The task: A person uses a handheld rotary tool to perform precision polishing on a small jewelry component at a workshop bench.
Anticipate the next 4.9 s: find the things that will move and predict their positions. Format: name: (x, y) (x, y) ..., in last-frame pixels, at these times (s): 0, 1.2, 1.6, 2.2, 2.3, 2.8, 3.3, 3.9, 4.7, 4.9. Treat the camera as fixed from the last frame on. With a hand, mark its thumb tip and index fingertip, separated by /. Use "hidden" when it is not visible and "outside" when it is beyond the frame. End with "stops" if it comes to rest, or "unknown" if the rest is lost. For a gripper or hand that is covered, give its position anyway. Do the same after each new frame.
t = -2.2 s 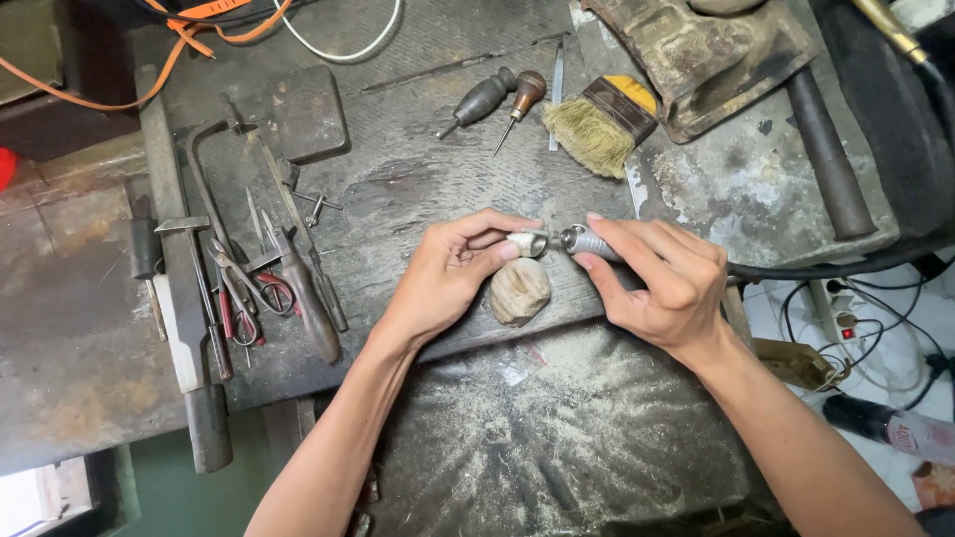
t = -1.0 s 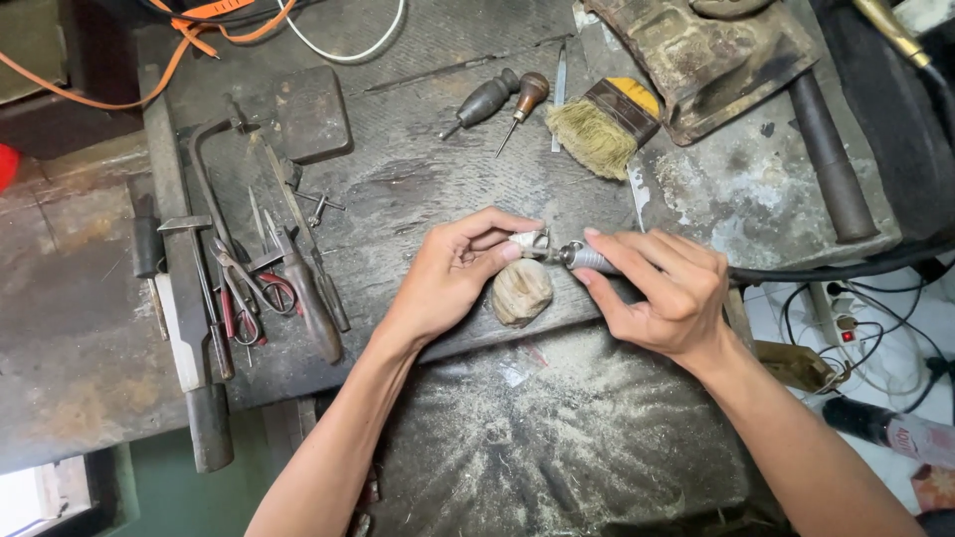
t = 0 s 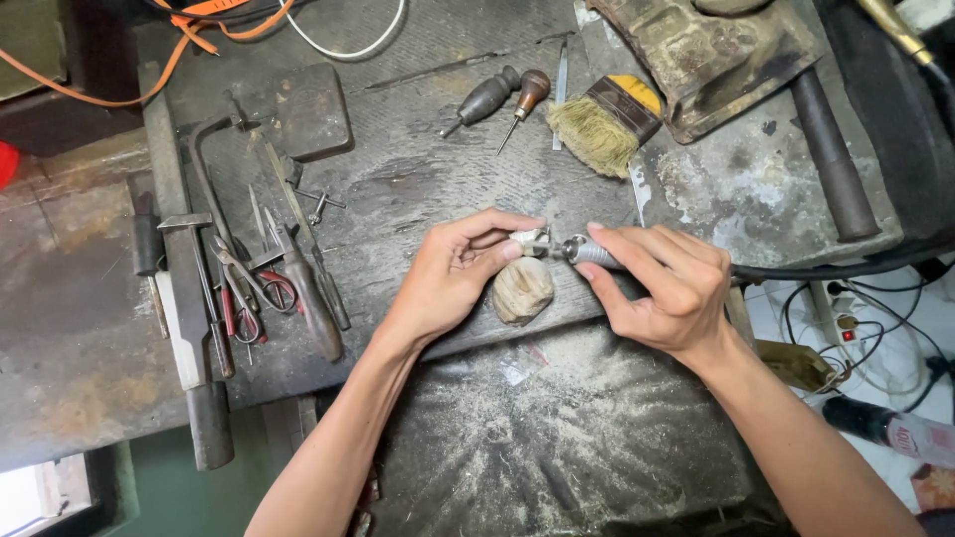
silver ring with green stone: (530, 240) (530, 244) (531, 243) (531, 243) (530, 240) (519, 238) (509, 239) (497, 230) (494, 238) (490, 241)
silver rotary tool handpiece: (594, 254) (597, 246) (595, 258) (596, 247) (594, 259) (614, 248) (613, 243) (602, 245) stops
left hand: (520, 245)/(540, 218) (522, 248)/(541, 221) (521, 248)/(541, 221) (522, 246)/(541, 220) (521, 247)/(540, 220) (511, 253)/(510, 198) (503, 264)/(494, 198) (494, 249)/(492, 202) (500, 266)/(483, 198) (493, 268)/(477, 202)
right hand: (583, 258)/(589, 232) (586, 249)/(593, 225) (583, 258)/(589, 234) (585, 253)/(594, 228) (582, 264)/(588, 239) (601, 254)/(611, 229) (598, 248)/(612, 222) (589, 251)/(604, 230) (581, 157)/(582, 95) (578, 163)/(596, 56)

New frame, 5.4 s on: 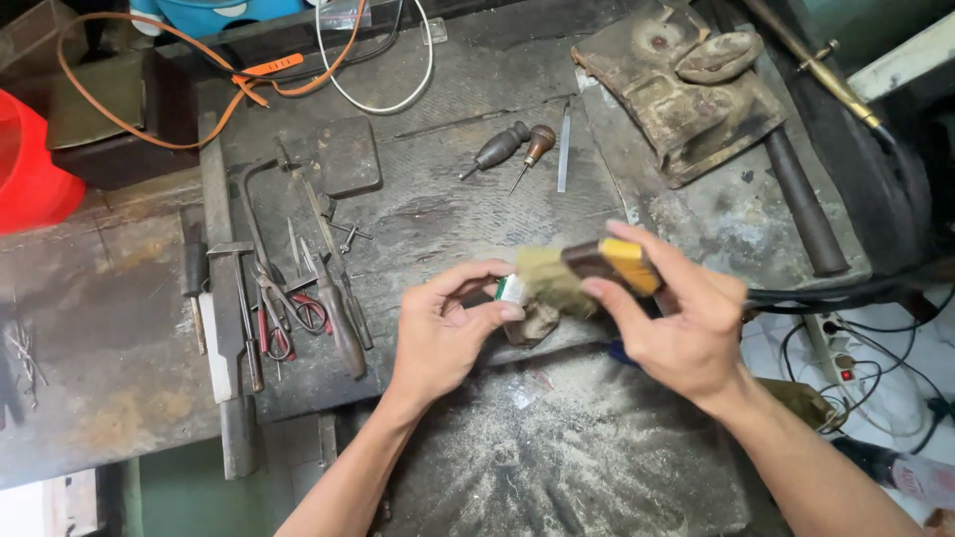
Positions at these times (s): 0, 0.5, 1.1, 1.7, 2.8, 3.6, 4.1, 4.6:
silver ring with green stone: (510, 291) (509, 287) (486, 262) (498, 264) (498, 267) (501, 272) (513, 265) (520, 268)
silver rotary tool handpiece: (600, 276) (600, 276) (574, 261) (592, 261) (592, 267) (594, 267) (592, 278) (592, 279)
wide yellow-handled brush: (588, 270) (648, 187) (613, 147) stops
left hand: (523, 313)/(513, 272) (511, 308)/(496, 257) (499, 279)/(488, 245) (507, 278)/(489, 234) (506, 282)/(502, 246) (508, 290)/(501, 255) (521, 280)/(518, 242) (525, 281)/(528, 248)
right hand: (595, 283)/(620, 235) (645, 183)/(693, 128) (581, 277)/(584, 254) (598, 279)/(596, 256) (597, 282)/(594, 259) (595, 280)/(593, 257) (591, 290)/(585, 270) (590, 290)/(583, 272)

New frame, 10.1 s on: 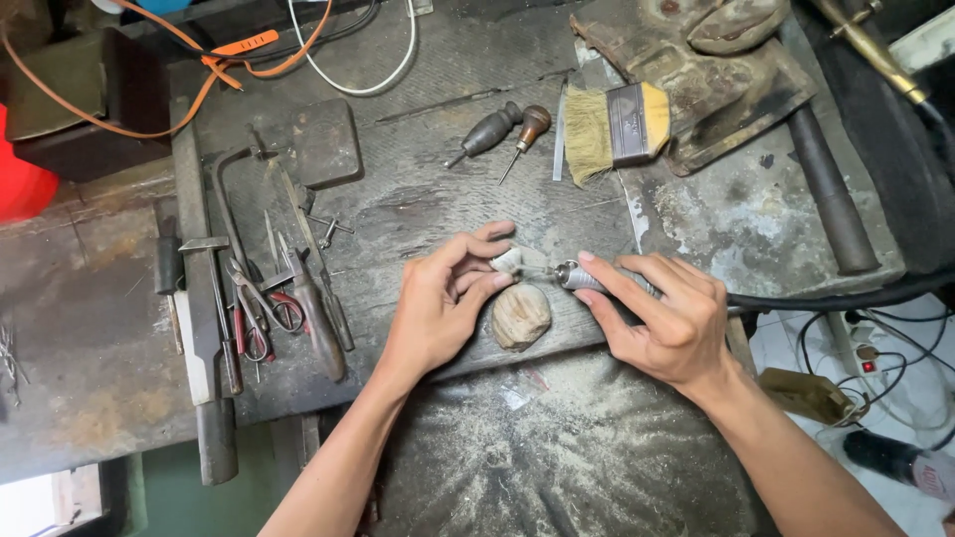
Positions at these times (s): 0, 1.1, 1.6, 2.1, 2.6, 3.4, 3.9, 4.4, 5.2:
left hand: (505, 276)/(505, 253) (519, 272)/(521, 243) stops

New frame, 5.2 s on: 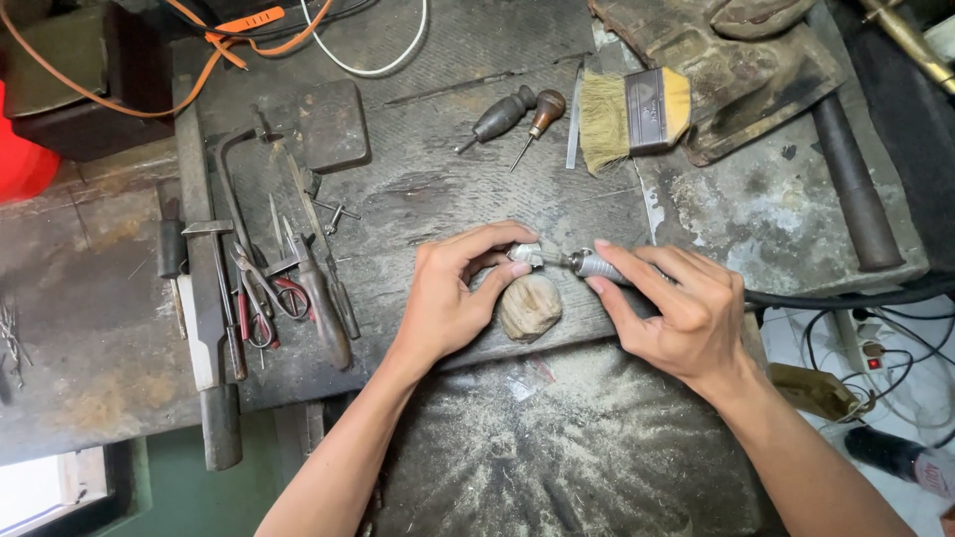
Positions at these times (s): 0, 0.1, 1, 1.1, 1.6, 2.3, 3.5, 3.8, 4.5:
left hand: (526, 261)/(534, 239) (525, 262)/(535, 239) (524, 264)/(533, 240) (524, 263)/(534, 239) (522, 264)/(533, 238) (501, 242)/(516, 219) (528, 265)/(538, 232) stops

